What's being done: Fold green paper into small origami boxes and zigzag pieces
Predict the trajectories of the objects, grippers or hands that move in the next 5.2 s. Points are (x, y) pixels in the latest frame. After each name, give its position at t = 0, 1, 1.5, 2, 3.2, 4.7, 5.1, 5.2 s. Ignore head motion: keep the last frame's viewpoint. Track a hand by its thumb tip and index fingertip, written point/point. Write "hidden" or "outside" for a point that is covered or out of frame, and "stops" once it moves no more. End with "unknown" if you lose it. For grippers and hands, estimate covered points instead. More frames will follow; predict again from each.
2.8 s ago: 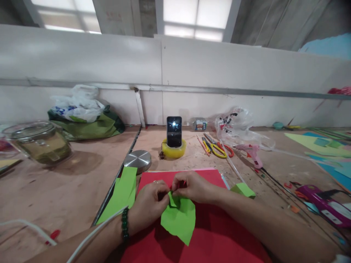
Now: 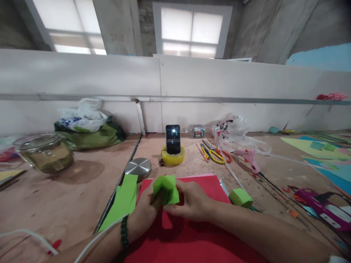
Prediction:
green origami paper box: (166, 190) (175, 203) (176, 209) (178, 210) (181, 216) (176, 218) (173, 208) (171, 205)
left hand: (170, 192)/(170, 195) (162, 200)/(164, 199) (162, 202)/(166, 201) (165, 205)/(169, 210) (162, 206)/(167, 214) (166, 212)/(168, 213) (166, 204)/(165, 205) (167, 200)/(163, 201)
right hand: (168, 207)/(171, 195) (187, 195)/(179, 194) (186, 202)/(176, 206) (187, 197)/(180, 202) (177, 202)/(178, 207) (180, 205)/(172, 200) (172, 195)/(170, 182) (174, 190)/(176, 181)

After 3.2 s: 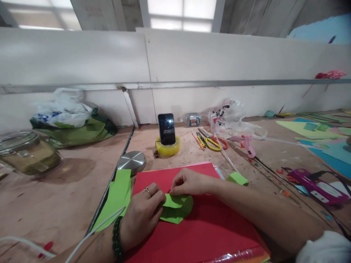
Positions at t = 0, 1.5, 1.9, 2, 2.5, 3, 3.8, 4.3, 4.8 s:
green origami paper box: (177, 207) (172, 209) (168, 201) (166, 198) (169, 193) (167, 194) (171, 198) (172, 199) (170, 201)
left hand: (157, 199)/(162, 207) (162, 204)/(164, 205) (161, 197)/(160, 198) (161, 193)/(157, 194) (164, 196)/(164, 176) (168, 196)/(171, 188) (166, 198)/(172, 187) (165, 197)/(166, 195) (161, 199)/(165, 199)
right hand: (172, 194)/(174, 198) (176, 196)/(168, 192) (166, 189)/(164, 175) (167, 183)/(169, 174) (171, 187)/(162, 173) (174, 188)/(156, 182) (172, 188)/(161, 175) (171, 190)/(159, 174) (174, 196)/(156, 175)

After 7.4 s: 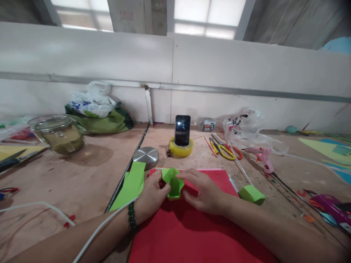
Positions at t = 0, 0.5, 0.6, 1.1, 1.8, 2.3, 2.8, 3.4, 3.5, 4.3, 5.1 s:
green origami paper box: (173, 183) (172, 183) (172, 183) (174, 188) (177, 190) (172, 187) (176, 192) (179, 201) (179, 201) (179, 195) (178, 193)
left hand: (172, 183)/(177, 179) (172, 182)/(174, 181) (171, 183)/(173, 183) (168, 188)/(172, 190) (173, 193)/(171, 196) (175, 181)/(173, 187) (177, 184)/(175, 190) (176, 194)/(171, 204) (175, 194)/(172, 205) (172, 192)/(176, 199) (174, 191)/(179, 194)
right hand: (186, 191)/(175, 181) (180, 194)/(173, 184) (184, 193)/(173, 185) (183, 190)/(176, 192) (179, 188)/(181, 189) (180, 185)/(173, 186) (180, 180)/(178, 187) (177, 189)/(181, 195) (179, 186)/(182, 191) (186, 190)/(182, 192) (184, 189)/(179, 191)

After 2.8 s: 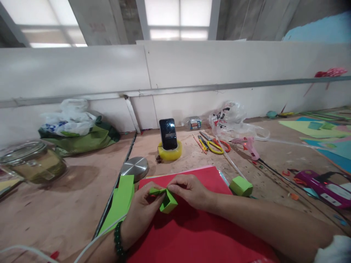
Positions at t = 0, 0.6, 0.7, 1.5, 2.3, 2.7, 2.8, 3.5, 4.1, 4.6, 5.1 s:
green origami paper box: (167, 200) (170, 209) (170, 210) (171, 202) (169, 201) (170, 206) (171, 206) (169, 200) (171, 203) (168, 205) (172, 204)
left hand: (166, 192)/(165, 198) (167, 203)/(163, 215) (166, 202)/(164, 215) (163, 202)/(168, 208) (165, 200)/(170, 202) (171, 198)/(173, 205) (170, 199)/(174, 207) (162, 182)/(174, 183) (182, 220)/(175, 179) (176, 214)/(173, 180) (177, 216)/(181, 185)
right hand: (169, 187)/(169, 195) (166, 198)/(172, 202) (167, 195)/(172, 199) (178, 196)/(173, 199) (175, 195)/(170, 199) (168, 198)/(171, 202) (167, 200)/(172, 200) (168, 189)/(163, 184) (178, 192)/(173, 198) (174, 197)/(174, 203) (180, 195)/(174, 201)

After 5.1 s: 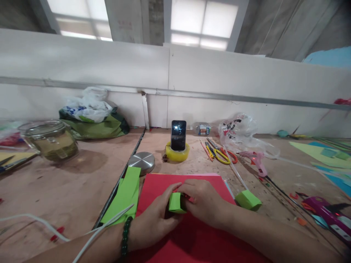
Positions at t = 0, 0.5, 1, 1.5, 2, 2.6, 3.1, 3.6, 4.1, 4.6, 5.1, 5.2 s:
green origami paper box: (177, 203) (180, 203) (181, 204) (186, 203) (202, 192) (194, 166) (183, 184) (201, 166) stops
green paper strip: (130, 192) (130, 192) (130, 192) (130, 192) (130, 192) (130, 192) (130, 192) (130, 192) (128, 194) (126, 187) (195, 233) (194, 233)
left hand: (181, 216)/(187, 186) (181, 223)/(182, 180) (184, 218)/(186, 187) (180, 216)/(181, 181) (175, 218)/(187, 196) outside/(207, 247) outside/(193, 231) (129, 227)/(137, 204) (117, 221)/(127, 200) (106, 208)/(118, 204) (169, 246)/(185, 242) (167, 248)/(183, 242)
right hand: (184, 196)/(178, 200) (186, 197)/(175, 198) (188, 200)/(176, 199) (193, 194)/(188, 201) (210, 184)/(207, 188) (194, 167)/(193, 169) (186, 178)/(181, 182) (200, 162)/(200, 157) (221, 223)/(209, 224) (242, 241)/(227, 236) (216, 240)/(204, 237) (214, 242)/(205, 235)

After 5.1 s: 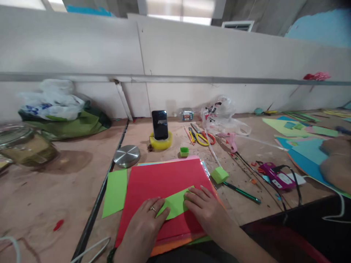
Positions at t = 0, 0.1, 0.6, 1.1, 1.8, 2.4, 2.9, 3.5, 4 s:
green paper strip: (175, 204) (175, 203) (172, 203) (172, 202) (172, 201) (183, 187) (190, 181) (183, 206) (178, 209)
left hand: (157, 216)/(169, 211) (154, 217)/(168, 211) (157, 218)/(165, 219) (156, 215)/(164, 218) (156, 216)/(164, 221) (116, 200)/(110, 194) (118, 196)/(113, 188) (177, 241)/(178, 212) (106, 214)/(119, 199)
right hand: (190, 205)/(182, 205) (189, 207)/(183, 204) (183, 216)/(180, 199) (196, 199)/(187, 201) (194, 199)/(188, 201) (208, 196)/(197, 194) (209, 195)/(200, 195) (205, 206)/(194, 209) (203, 207)/(194, 209)

